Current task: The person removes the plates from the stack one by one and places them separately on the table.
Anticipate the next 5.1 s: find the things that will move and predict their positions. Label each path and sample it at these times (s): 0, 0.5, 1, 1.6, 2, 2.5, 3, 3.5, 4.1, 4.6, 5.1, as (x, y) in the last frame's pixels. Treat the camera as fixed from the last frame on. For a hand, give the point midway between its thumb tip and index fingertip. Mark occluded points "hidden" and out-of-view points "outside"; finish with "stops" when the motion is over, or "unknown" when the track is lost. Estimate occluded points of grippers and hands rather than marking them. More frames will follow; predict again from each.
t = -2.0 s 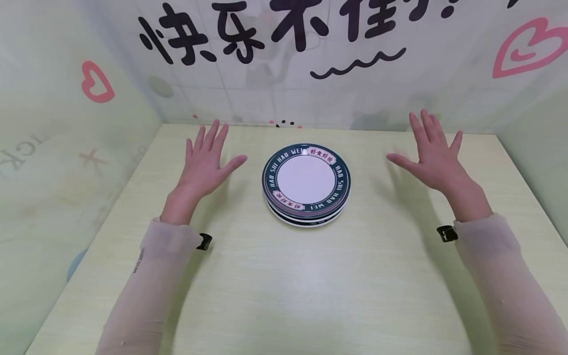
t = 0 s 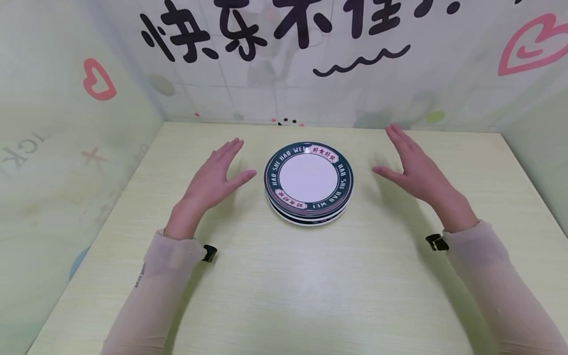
green-rimmed white plate: (309, 177) (309, 177) (309, 177) (309, 177) (309, 177) (309, 178) (312, 178) (314, 179) (320, 181) (325, 184) (325, 183)
left hand: (242, 156) (248, 165) (255, 172) (266, 180) unknown

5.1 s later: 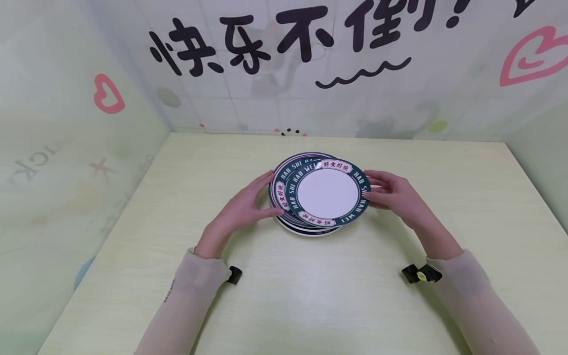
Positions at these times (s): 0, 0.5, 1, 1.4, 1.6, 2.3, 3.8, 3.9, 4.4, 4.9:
green-rimmed white plate: (328, 192) (328, 192) (329, 193) (330, 192) (331, 192) (334, 188) (350, 177) (351, 177) (357, 172) (363, 170)
right hand: (355, 182) (355, 182) (356, 183) (358, 182) (358, 181) (362, 179) (379, 172) (381, 171) (387, 168) (393, 167)

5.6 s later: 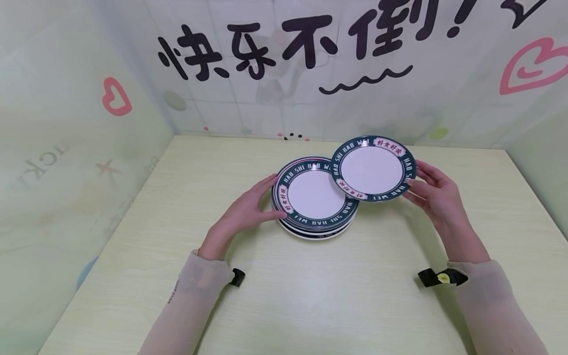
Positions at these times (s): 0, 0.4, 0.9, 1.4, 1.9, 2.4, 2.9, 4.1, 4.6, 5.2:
green-rimmed white plate: (373, 169) (376, 167) (380, 164) (381, 164) (385, 163) (389, 161) (390, 161) (391, 168) stops
right hand: (403, 168) (406, 167) (409, 166) (411, 166) (413, 166) (415, 165) (415, 165) (412, 172) (416, 171) (419, 167)

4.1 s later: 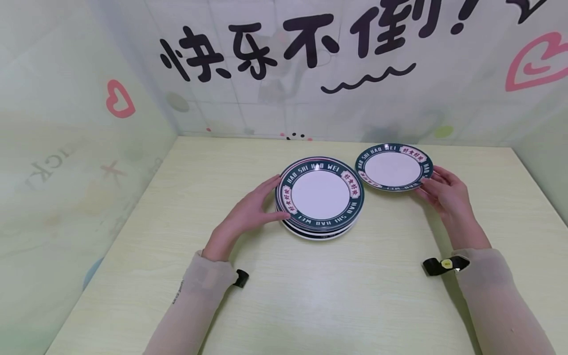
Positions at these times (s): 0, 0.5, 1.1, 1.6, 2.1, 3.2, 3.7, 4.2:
right hand: (416, 171) (420, 170) (423, 166) (419, 166) (412, 164) (382, 166) (369, 168) (361, 171)

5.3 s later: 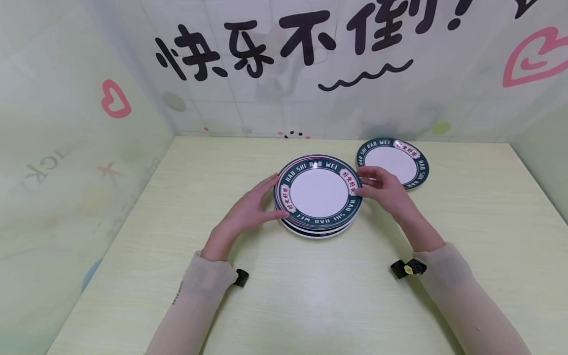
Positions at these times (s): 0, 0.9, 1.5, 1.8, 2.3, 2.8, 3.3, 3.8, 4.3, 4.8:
green-rimmed white plate: (319, 191) (321, 191) (322, 190) (324, 190) (323, 190) (325, 190) (328, 190) (331, 190) stops
right hand: (349, 179) (348, 181) (349, 179) (350, 179) (348, 179) (350, 178) (353, 177) (356, 177) stops

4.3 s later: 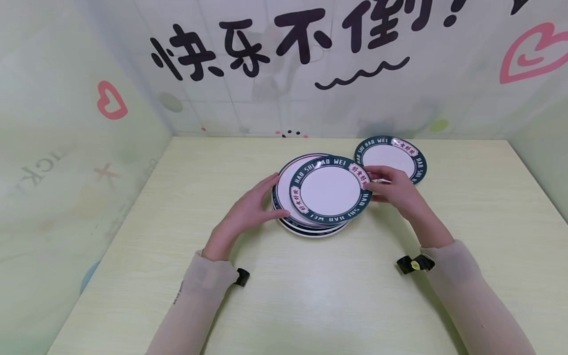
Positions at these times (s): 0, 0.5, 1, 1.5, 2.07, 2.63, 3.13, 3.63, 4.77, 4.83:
green-rimmed white plate: (330, 189) (332, 189) (336, 188) (338, 186) (343, 184) (351, 182) (357, 180) (367, 176) (388, 171) (390, 171)
right hand: (355, 176) (358, 176) (362, 173) (365, 172) (371, 169) (379, 167) (387, 166) (397, 165) (419, 162) (420, 162)

